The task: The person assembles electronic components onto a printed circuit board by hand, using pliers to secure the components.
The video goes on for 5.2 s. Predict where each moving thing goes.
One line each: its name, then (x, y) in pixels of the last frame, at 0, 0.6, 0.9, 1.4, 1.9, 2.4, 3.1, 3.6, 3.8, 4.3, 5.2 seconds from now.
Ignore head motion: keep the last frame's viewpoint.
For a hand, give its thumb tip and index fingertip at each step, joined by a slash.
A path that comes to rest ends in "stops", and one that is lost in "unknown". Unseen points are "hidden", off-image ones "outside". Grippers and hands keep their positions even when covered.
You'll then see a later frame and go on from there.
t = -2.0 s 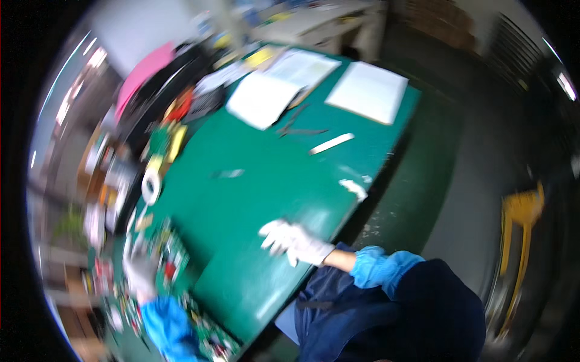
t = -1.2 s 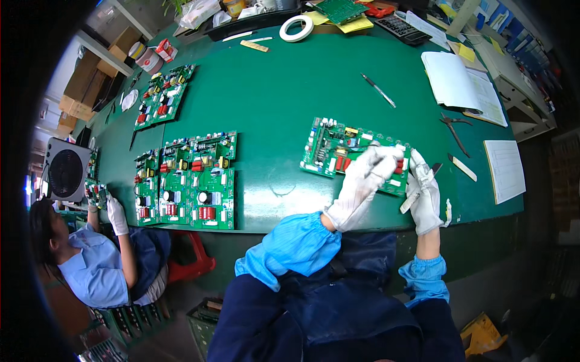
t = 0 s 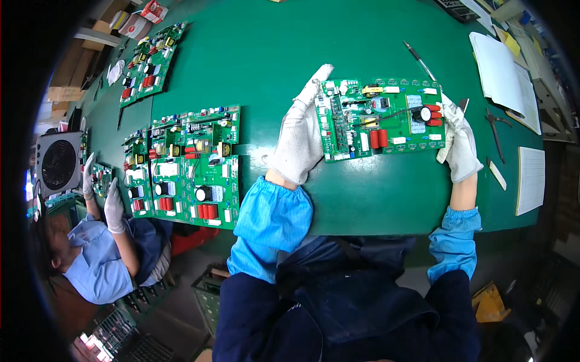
green printed circuit board: (381, 118) (381, 120) (381, 121) (382, 121) (383, 121) (383, 121) (388, 123) (396, 130) (400, 137) (408, 152) (402, 156)
left hand: (314, 83)/(334, 72) (312, 85)/(335, 71) (312, 86)/(336, 72) (311, 84)/(337, 71) (313, 87)/(337, 71) (311, 88)/(337, 70) (310, 88)/(343, 70) (306, 101)/(341, 61) (315, 122)/(349, 67) (335, 141)/(369, 85) (326, 138)/(369, 92)
right hand: (448, 109)/(438, 97) (450, 112)/(440, 101) (450, 113)/(440, 101) (450, 113)/(441, 102) (450, 113)/(440, 100) (451, 113)/(441, 100) (456, 116)/(450, 100) (442, 119)/(430, 110) (439, 121)/(427, 110) (436, 123)/(425, 111) (435, 117)/(423, 110)

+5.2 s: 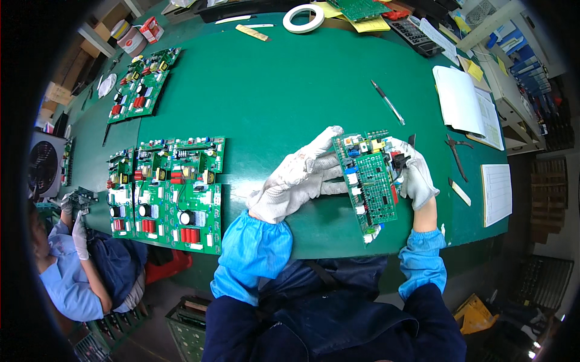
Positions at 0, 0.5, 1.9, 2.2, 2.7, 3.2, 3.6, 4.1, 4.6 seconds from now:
green printed circuit board: (369, 183) (361, 174) (352, 154) (352, 154) (351, 154) (351, 155) (355, 159) (357, 155) (360, 153)
utility knife with pale handle: (408, 167) (413, 168) (425, 172) (425, 174) (424, 176) (420, 177) (422, 180) (422, 178) (425, 175)
left hand: (307, 165)/(340, 128) (298, 156)/(327, 121) (278, 132)/(293, 115) (277, 131)/(292, 117) (271, 132)/(291, 119) (273, 132)/(288, 118) (287, 136)/(297, 120) (286, 132)/(301, 120) (284, 129)/(300, 121)
right hand: (399, 147)/(388, 142) (409, 146)/(398, 138) (424, 157)/(419, 141) (424, 159)/(419, 142) (421, 159)/(413, 143) (420, 165)/(408, 147) (418, 170)/(405, 152) (422, 161)/(405, 144) (425, 159)/(410, 141)

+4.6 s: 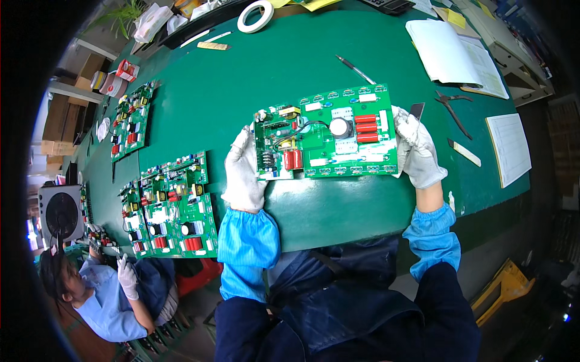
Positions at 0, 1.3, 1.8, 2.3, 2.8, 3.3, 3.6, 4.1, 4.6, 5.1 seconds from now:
green printed circuit board: (326, 134) (321, 132) (349, 128) (329, 137) (341, 149) (341, 148) (342, 149) (343, 148) (346, 149) (350, 152)
utility knife with pale handle: (407, 141) (411, 131) (422, 129) (425, 127) (428, 123) (428, 121) (429, 121) (431, 115) (437, 114) (441, 115)
left hand: (247, 131)/(261, 118) (241, 134)/(256, 118) (278, 134)/(262, 111) (285, 146)/(287, 135) (249, 129)/(290, 120) (253, 128)/(290, 120) (253, 127)/(291, 120) (256, 128)/(291, 122) (256, 132)/(294, 122) (259, 141)/(290, 126)
right hand: (401, 123)/(383, 107) (403, 111)/(393, 101) (414, 103)/(403, 103) (429, 94)/(406, 104) (418, 103)/(407, 99) (419, 104)/(408, 99) (418, 105)/(408, 98) (419, 104)/(409, 98) (426, 107)/(417, 99) (429, 108)/(421, 99)

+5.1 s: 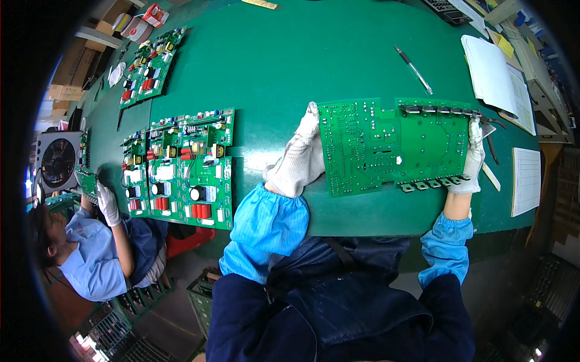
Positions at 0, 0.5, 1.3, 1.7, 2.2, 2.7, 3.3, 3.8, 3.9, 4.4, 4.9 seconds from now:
green printed circuit board: (395, 147) (394, 148) (381, 139) (372, 142) (365, 143) stops
utility knife with pale handle: (482, 135) (484, 136) (425, 134) (382, 136) (372, 134) (371, 133) (372, 133) stops
left hand: (311, 110)/(342, 103) (306, 113)/(337, 108) (323, 128)/(329, 124) (330, 124)/(334, 125) (327, 128)/(326, 120) (325, 126)/(327, 123) (329, 129)/(329, 121) (328, 119)/(335, 123) (330, 120)/(334, 123) (332, 123)/(333, 123) (323, 125)/(326, 124)
right hand: (473, 125)/(466, 114) (475, 127)/(467, 114) (468, 117)/(467, 110) (381, 133)/(383, 118) (371, 135)/(372, 122) stops

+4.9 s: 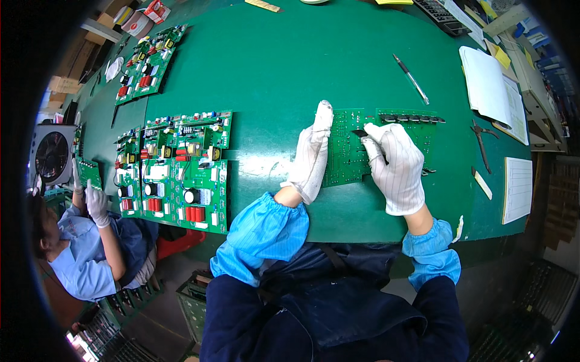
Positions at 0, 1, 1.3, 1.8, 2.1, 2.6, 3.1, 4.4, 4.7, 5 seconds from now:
green printed circuit board: (362, 149) (372, 138) (374, 145) (372, 150) (365, 143) (361, 139) (365, 138) (375, 145) (371, 147) (375, 153)
utility knife with pale handle: (372, 140) (372, 165) (410, 152) (450, 139) hidden hidden hidden (452, 137) (453, 142) (456, 140)
left hand: (321, 131)/(323, 130) (293, 110)/(303, 110) (287, 113)/(305, 116) (296, 111)/(318, 112) (296, 110)/(290, 103) (251, 113)/(292, 94) (301, 107)/(307, 94) (306, 99)/(352, 109) (290, 100)/(332, 111) (295, 103)/(336, 113)
right hand: (368, 142)/(372, 132) (366, 164)/(364, 151) (451, 124)/(448, 114) (444, 119)/(437, 132) (444, 120)/(438, 126) (432, 115)/(423, 123) (432, 115)/(425, 123) (446, 121)/(442, 132) (451, 121)/(443, 118) (453, 129)/(444, 119)

